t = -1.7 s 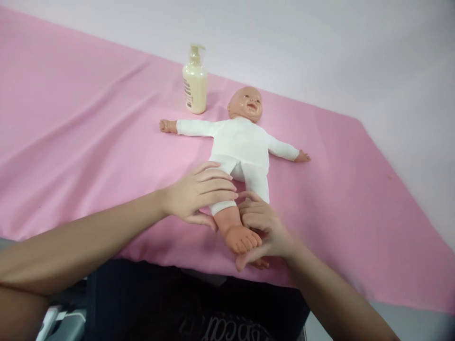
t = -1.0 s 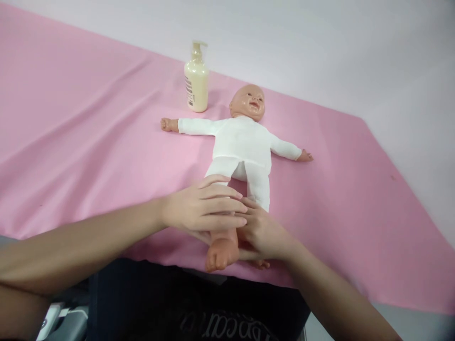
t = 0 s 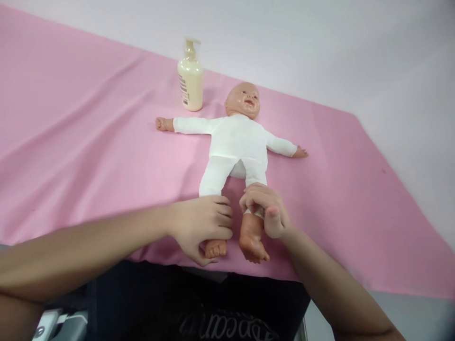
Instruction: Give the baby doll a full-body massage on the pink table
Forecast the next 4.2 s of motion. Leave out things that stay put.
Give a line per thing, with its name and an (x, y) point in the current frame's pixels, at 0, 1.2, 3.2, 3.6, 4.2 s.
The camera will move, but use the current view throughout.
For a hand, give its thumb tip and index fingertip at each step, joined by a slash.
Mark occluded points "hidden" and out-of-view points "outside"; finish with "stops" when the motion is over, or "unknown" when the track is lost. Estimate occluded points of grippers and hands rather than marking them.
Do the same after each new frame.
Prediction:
left hand: (216, 255)/(218, 243) (221, 267)/(227, 238) (232, 254)/(243, 248) (232, 235)/(232, 235) (237, 236)/(238, 222)
right hand: (272, 207)/(254, 215) (243, 215)/(235, 220) (254, 260)/(260, 190) (232, 217)/(228, 210) (231, 223)/(235, 219)

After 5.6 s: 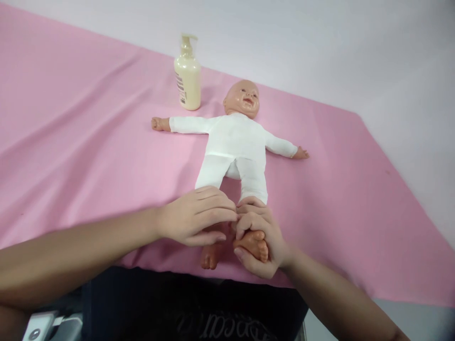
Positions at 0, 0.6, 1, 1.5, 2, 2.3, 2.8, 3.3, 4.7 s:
baby doll in white suit: (235, 149) (236, 148) (236, 148) (236, 147) (241, 145) (244, 145) (246, 147) (244, 152) (244, 150)
left hand: (227, 237)/(239, 224) (227, 234)/(240, 225) (226, 253)/(242, 225) (230, 250)/(251, 220) (232, 250)/(255, 210) (234, 250)/(258, 214) (230, 245)/(248, 196) (220, 178)/(232, 162) (247, 98)/(233, 103)
right hand: (237, 248)/(241, 240) (242, 250)/(240, 248) (235, 243)/(229, 241) (245, 244)/(241, 244) (230, 247)/(236, 242) (223, 263)/(233, 239) (242, 242)/(238, 235) (226, 250)/(223, 249) (266, 173)/(268, 155)

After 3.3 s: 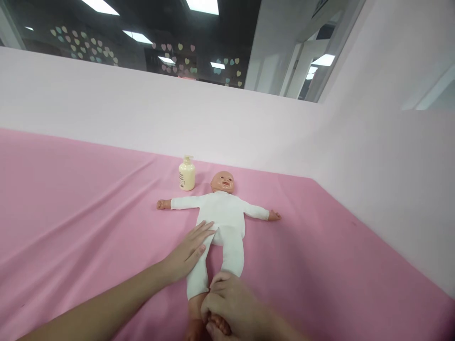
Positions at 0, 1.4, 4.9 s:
left hand: (205, 245)/(215, 230) (224, 181)/(216, 184) unknown
right hand: (210, 325)/(207, 323) (241, 236)/(243, 220) (234, 234)/(233, 227)

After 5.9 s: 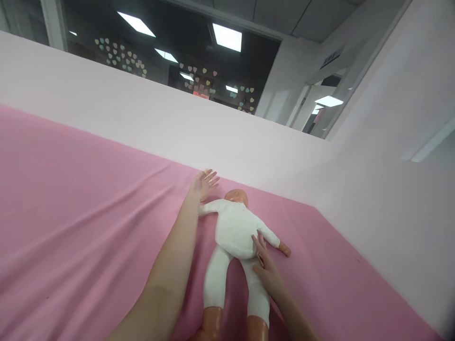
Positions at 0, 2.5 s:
left hand: (208, 170)/(214, 169) (251, 207)/(243, 196)
right hand: (255, 268)/(249, 236) (236, 222)/(240, 207)

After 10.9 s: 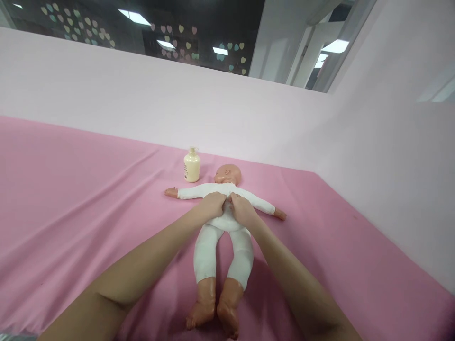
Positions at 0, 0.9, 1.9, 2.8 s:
left hand: (221, 205)/(224, 203) (224, 192)/(222, 191) (220, 191)/(217, 191) (220, 204)/(203, 189)
right hand: (236, 205)/(229, 201) (233, 191)/(232, 191) (226, 197)/(231, 195) unknown

